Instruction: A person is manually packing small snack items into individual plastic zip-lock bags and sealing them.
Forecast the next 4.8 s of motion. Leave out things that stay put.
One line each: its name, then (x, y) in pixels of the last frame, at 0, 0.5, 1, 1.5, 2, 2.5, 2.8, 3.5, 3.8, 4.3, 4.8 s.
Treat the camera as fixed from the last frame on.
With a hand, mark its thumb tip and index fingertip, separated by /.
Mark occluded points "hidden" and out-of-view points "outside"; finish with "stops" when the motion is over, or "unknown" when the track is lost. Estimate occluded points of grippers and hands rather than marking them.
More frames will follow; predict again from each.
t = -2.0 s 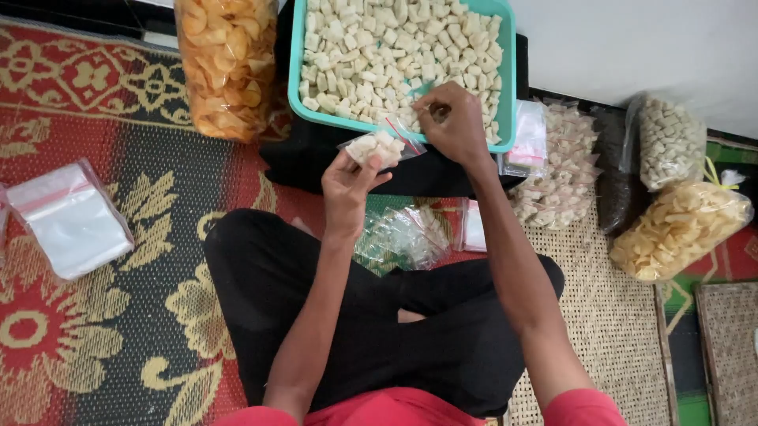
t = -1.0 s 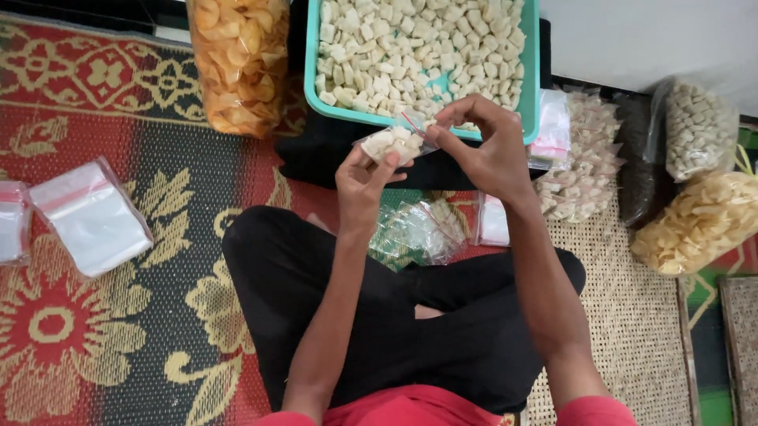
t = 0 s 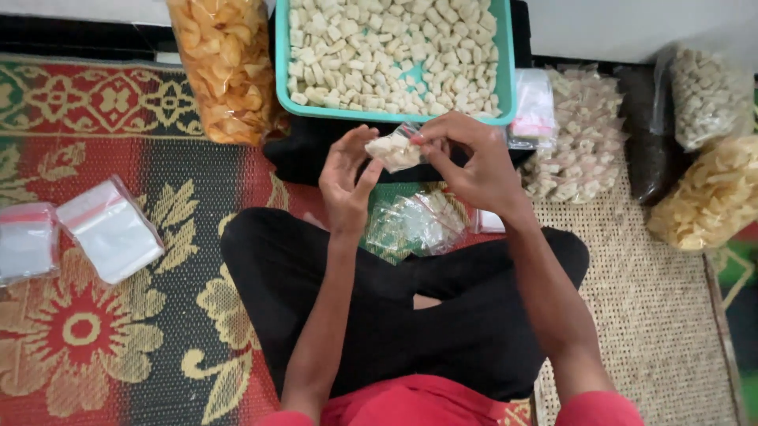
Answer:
small zip-lock bag full of white snacks: (396, 149) (497, 208) (529, 224) (537, 239) (515, 239) (566, 252) (602, 239) (625, 211) (612, 203) (595, 189) (595, 189)
left hand: (386, 158)/(366, 130) (492, 200)/(483, 197) (516, 215)/(515, 212) (536, 228)/(532, 228) (513, 228)/(507, 226) (563, 242)/(558, 240) (593, 237)/(590, 235) (569, 267)/(575, 257) (503, 282)/(505, 272) (490, 285)/(492, 274) (478, 278)/(478, 264)
right hand: (424, 151)/(416, 142) (504, 195)/(502, 189) (544, 213)/(552, 209) (548, 227)/(567, 226) (526, 230)/(526, 226) (575, 238)/(572, 238) (613, 243)/(628, 225) (609, 213)/(619, 215) (603, 208)/(613, 207) (608, 211)/(634, 206) (567, 188)/(583, 176)

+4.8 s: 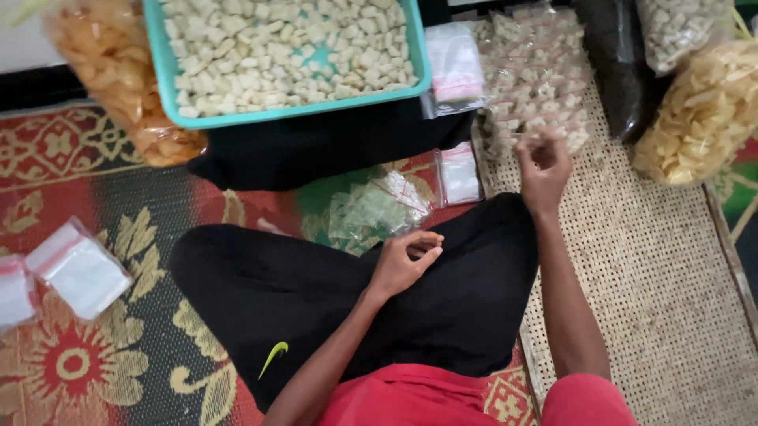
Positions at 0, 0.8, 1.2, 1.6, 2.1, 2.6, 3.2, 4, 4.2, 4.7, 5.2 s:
left hand: (439, 252)/(439, 239) (376, 217)/(377, 207) (390, 208)/(389, 197) (390, 209)/(396, 194) (387, 192)/(383, 183) (391, 190)/(381, 177) (393, 185)/(389, 180) (383, 184)/(389, 179) (379, 183)/(382, 174) (382, 183)/(377, 173) (384, 193)/(385, 187)
right hand: (517, 145)/(531, 129) (394, 212)/(390, 188) (404, 202)/(409, 184) (409, 184)/(401, 168) (418, 183)/(411, 172) (415, 177)/(414, 169) (413, 179)/(413, 174) (416, 179)/(414, 173) (423, 183)/(419, 175) (413, 170)/(411, 158) (402, 205)/(398, 192)

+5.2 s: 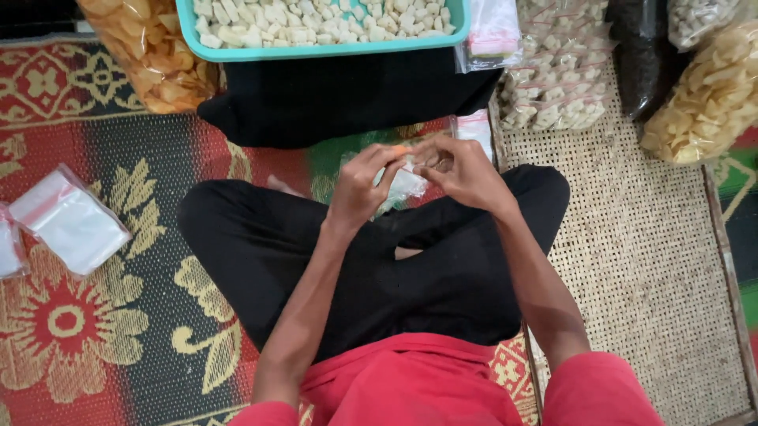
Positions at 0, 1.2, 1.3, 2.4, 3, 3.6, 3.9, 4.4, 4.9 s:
small clear zip-lock bag with red strip: (407, 168) (401, 168) (402, 168) (395, 163) (400, 163) (400, 166) (396, 167) (396, 163) (391, 160)
left hand: (405, 158)/(407, 151) (402, 159)/(386, 125) (402, 158)/(391, 127) (399, 155)/(377, 124) (398, 157)/(381, 120) (396, 159)/(389, 124) (390, 159)/(384, 125) (401, 163)/(379, 125) (383, 156)/(379, 125)
right hand: (420, 174)/(417, 160) (414, 159)/(413, 158) (414, 158)/(412, 158) (401, 163)/(405, 156) (404, 156)/(404, 144) (403, 163)/(406, 149) (402, 159)/(399, 147) (405, 148)/(402, 128) (397, 155)/(398, 136)

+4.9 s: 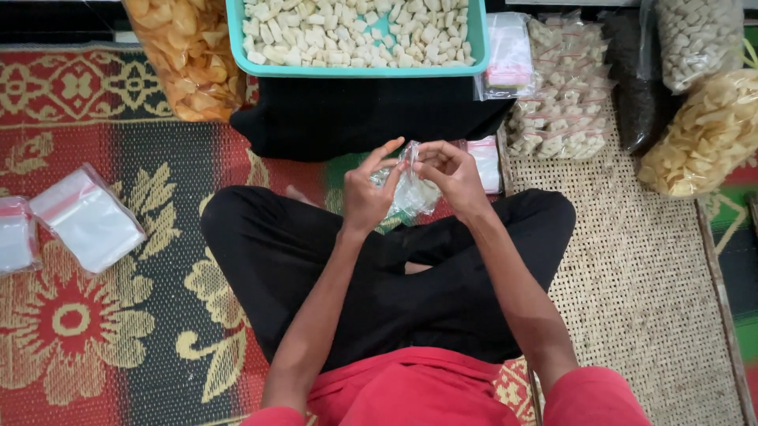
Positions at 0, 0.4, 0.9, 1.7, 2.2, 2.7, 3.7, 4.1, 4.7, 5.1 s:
small clear zip-lock bag with red strip: (409, 173) (407, 170) (408, 165) (400, 170) (406, 170) (400, 169) (392, 174) (394, 175) (402, 190) (399, 187)
left hand: (401, 168)/(401, 139) (393, 164)/(395, 136) (421, 171)/(404, 152) (393, 168)/(395, 159) (397, 172)/(401, 160) (394, 170)/(398, 158) (361, 143)/(371, 146) (375, 151)/(372, 151) (420, 223)/(406, 154) (420, 208)/(401, 154)
right hand: (413, 168)/(415, 150) (419, 162)/(420, 152) (416, 158)/(415, 156) (404, 172)/(401, 161) (406, 165)/(394, 169) (402, 172)/(388, 169) (412, 167)/(403, 156) (409, 168)/(405, 149) (414, 183)/(406, 170) (401, 178)/(407, 154)

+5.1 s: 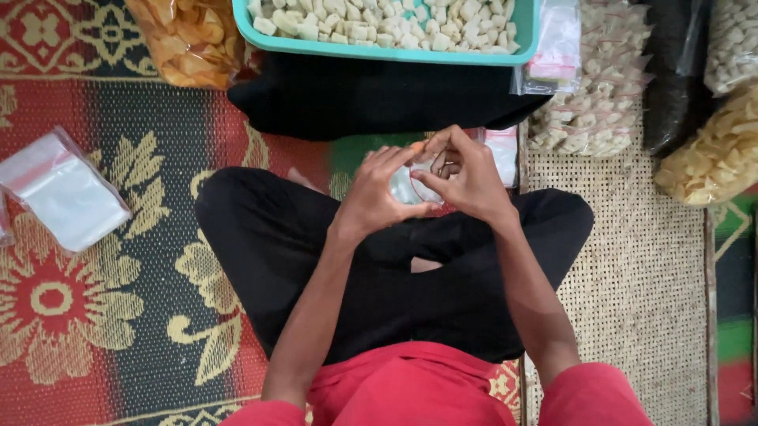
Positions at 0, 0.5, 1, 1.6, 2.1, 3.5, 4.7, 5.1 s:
small clear zip-lock bag with red strip: (417, 183) (404, 155) (402, 155) (396, 155) (400, 146) (405, 143) (397, 119) (393, 114)
oblong white snack piece: hidden hidden hidden outside (428, 116) (400, 152) (384, 128) (379, 123)
left hand: (437, 209)/(423, 147) (425, 167)/(411, 122) (422, 160)/(409, 122) (421, 160)/(395, 104) (428, 148)/(392, 97) (430, 152)/(394, 102) (399, 144)/(373, 102) (396, 139)/(360, 94)
right hand: (419, 174)/(430, 149) (462, 70)/(467, 64) outside outside (440, 131)/(440, 101) (434, 135)/(426, 124) outside outside

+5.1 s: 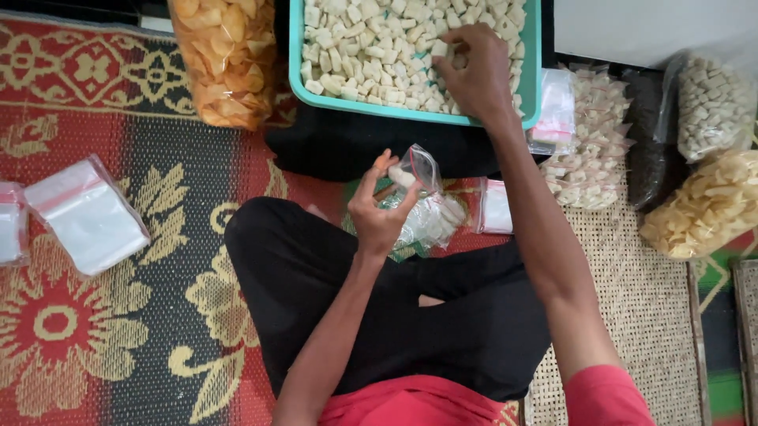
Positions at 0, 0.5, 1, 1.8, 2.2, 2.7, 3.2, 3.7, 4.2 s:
small clear zip-lock bag with red strip: (415, 169) (404, 163) (406, 164) (409, 166) (414, 166) (428, 163) (423, 155) (421, 154) (415, 153)
square white snack piece: (439, 49) (443, 134) (428, 161) (406, 178) (417, 173) (427, 175) (420, 173) stops
left hand: (416, 190)/(387, 151) (410, 179)/(377, 152) (413, 178)/(381, 154) (422, 184)/(387, 154) (430, 190)/(393, 149) (425, 191)/(404, 154) (411, 182)/(392, 144) (418, 187)/(399, 151) (409, 180)/(396, 161)
right hand: (440, 60)/(447, 39) (442, 150)/(440, 120) (433, 175)/(429, 149) (419, 189)/(412, 177) (426, 171)/(421, 167) (439, 166)/(432, 163) (432, 185)/(427, 171) stops

